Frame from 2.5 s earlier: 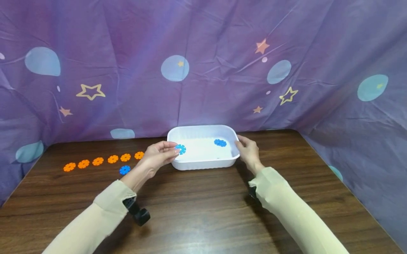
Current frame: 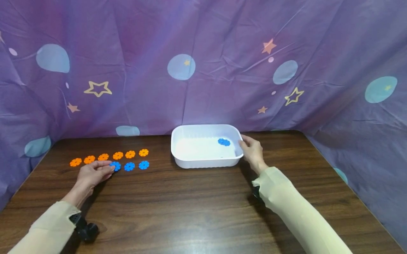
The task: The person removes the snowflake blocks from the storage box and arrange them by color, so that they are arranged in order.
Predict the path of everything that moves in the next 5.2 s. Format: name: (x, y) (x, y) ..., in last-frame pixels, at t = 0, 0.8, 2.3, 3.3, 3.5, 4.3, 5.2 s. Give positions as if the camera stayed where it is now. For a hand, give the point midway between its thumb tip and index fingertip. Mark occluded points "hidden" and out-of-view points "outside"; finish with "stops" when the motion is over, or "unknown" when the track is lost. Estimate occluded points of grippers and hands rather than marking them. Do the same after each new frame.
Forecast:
left hand: (123, 164) (121, 167) (181, 139) (229, 139) (232, 140) stops

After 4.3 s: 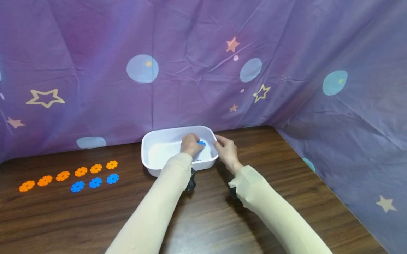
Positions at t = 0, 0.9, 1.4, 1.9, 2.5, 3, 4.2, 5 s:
blue snowflake block: (202, 144) (200, 145) (197, 142) (187, 136) (152, 141) (128, 155) (58, 192) (60, 193)
left hand: (207, 144) (205, 144) (202, 140) (191, 135) (157, 140) (135, 153) (71, 188) (67, 190)

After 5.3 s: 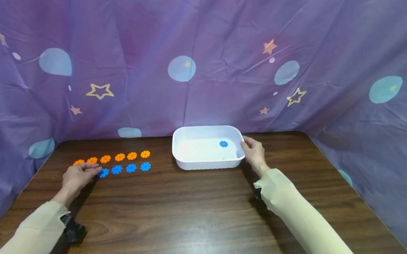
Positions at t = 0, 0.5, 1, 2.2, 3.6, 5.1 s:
left hand: (110, 167) (145, 149) (184, 140) (227, 138) (229, 143) (229, 139)

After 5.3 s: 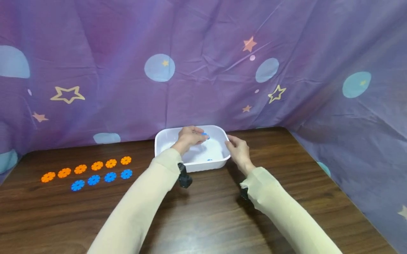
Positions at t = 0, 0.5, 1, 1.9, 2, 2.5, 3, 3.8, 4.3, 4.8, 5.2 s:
blue snowflake block: (204, 135) (184, 133) (145, 151) (83, 181) (82, 182) (76, 183) (70, 183) (58, 189) stops
left hand: (211, 135) (190, 132) (153, 148) (97, 176) (94, 177) (90, 177) (83, 178) (70, 184) (70, 186) (70, 183) (94, 164)

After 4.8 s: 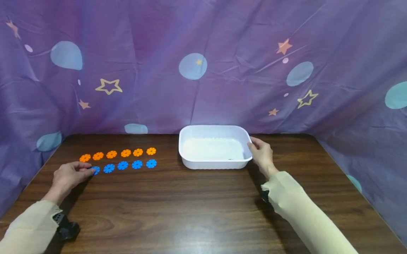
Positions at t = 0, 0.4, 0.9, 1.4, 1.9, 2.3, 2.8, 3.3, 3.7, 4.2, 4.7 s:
left hand: (102, 166) (125, 152) (180, 140) (223, 145) (236, 153) (240, 157) (240, 158) stops

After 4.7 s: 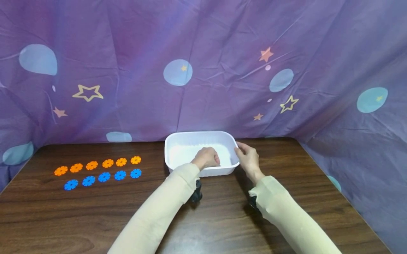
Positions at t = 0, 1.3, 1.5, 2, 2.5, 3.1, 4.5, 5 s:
blue snowflake block: hidden (221, 159) (219, 157) (216, 152) (209, 147) (185, 144) (111, 169) (85, 176)
left hand: (225, 164) (226, 155) (225, 153) (221, 149) (213, 144) (190, 141) (120, 164) (93, 171)

